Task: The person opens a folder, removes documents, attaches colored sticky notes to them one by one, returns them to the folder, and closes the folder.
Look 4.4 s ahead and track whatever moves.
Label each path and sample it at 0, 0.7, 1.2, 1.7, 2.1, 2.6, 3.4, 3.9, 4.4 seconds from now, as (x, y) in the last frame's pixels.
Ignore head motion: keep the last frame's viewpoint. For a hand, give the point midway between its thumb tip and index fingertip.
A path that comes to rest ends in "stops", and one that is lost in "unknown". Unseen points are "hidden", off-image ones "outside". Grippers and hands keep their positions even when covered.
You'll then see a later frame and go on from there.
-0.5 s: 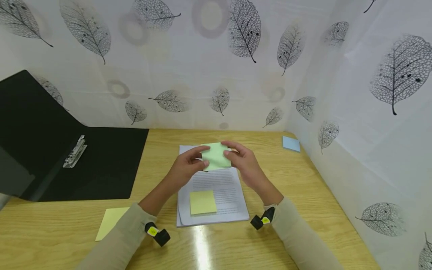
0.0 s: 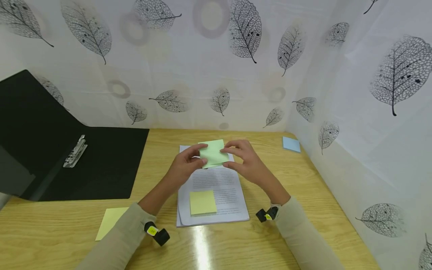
green sticky note pad: (213, 154) (215, 157) (213, 160) (214, 167) (212, 166) (211, 164) (206, 161) (200, 160) (200, 162)
single green sticky note: hidden (215, 152) (217, 157) (216, 162) (214, 160) (213, 159) (215, 154) (220, 150) (222, 149)
left hand: (207, 153) (207, 152) (211, 158) (208, 158) (206, 156) (203, 155) (198, 153) (192, 154) (190, 156)
right hand: (222, 160) (223, 157) (211, 165) (214, 164) (214, 166) (215, 163) (219, 158) (224, 153) (230, 149)

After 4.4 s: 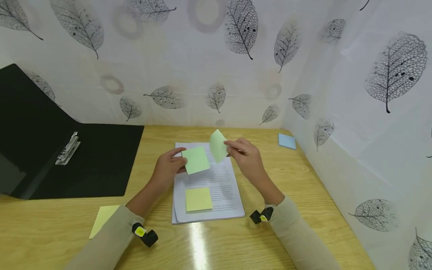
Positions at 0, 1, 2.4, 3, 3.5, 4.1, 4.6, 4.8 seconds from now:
green sticky note pad: (196, 160) (96, 200) (65, 221) stops
single green sticky note: (218, 146) (225, 150) (220, 152) (214, 155) (209, 159) (217, 164) (221, 169) (221, 171)
left hand: (186, 153) (79, 190) (145, 167) (205, 144) (204, 148) (207, 154) (211, 161) (211, 164)
right hand: (226, 147) (234, 149) (229, 150) (217, 154) (210, 158) (227, 153) (228, 159) (228, 161)

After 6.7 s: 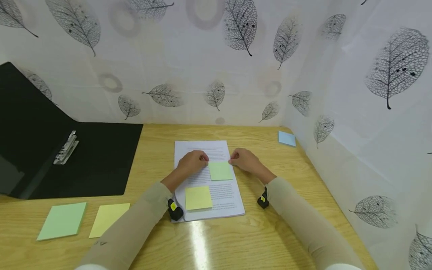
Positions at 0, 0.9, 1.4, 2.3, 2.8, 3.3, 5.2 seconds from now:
left hand: (208, 163) (208, 209) (207, 215) (208, 189) (169, 164) (124, 155) (110, 159)
right hand: (230, 161) (223, 155) unknown

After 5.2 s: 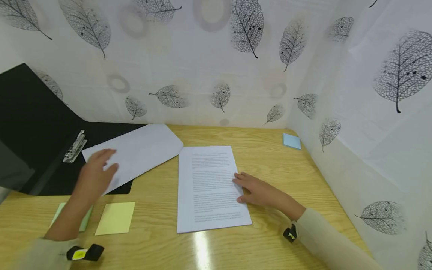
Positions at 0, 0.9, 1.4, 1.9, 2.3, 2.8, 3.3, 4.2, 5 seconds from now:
blue sticky note pad: (292, 141) (292, 141) (290, 139) (287, 141) (287, 141) (288, 147) (281, 149) (222, 172) (209, 159)
left hand: (117, 158) (183, 194) (183, 194) (182, 194) (182, 194) (182, 194) (182, 194) (212, 161) (203, 153)
right hand: (235, 190) (265, 152) (282, 141) (286, 141) (287, 140) (286, 143) (282, 140) (219, 154) (218, 164)

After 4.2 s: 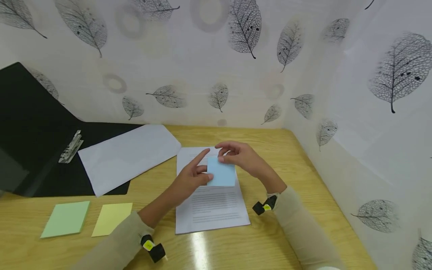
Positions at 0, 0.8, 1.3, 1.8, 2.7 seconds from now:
blue sticky note pad: (221, 172) (208, 159) (208, 161) (204, 167) (205, 167)
left hand: (211, 161) (201, 153) (197, 150) (199, 157) (197, 157)
right hand: (217, 154) (216, 164) (216, 160) (208, 168) (211, 160)

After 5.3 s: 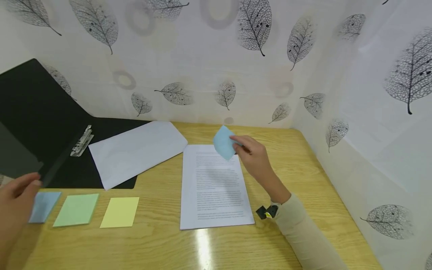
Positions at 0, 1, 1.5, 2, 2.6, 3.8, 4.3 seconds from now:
single blue sticky note: (225, 143) (216, 155) (215, 167) (216, 190) stops
left hand: (34, 176) (210, 150) (208, 155) (207, 178) (206, 183) (205, 179) (201, 177)
right hand: (231, 143) (214, 163) (224, 156) (224, 180) (223, 184) (229, 180) (235, 162)

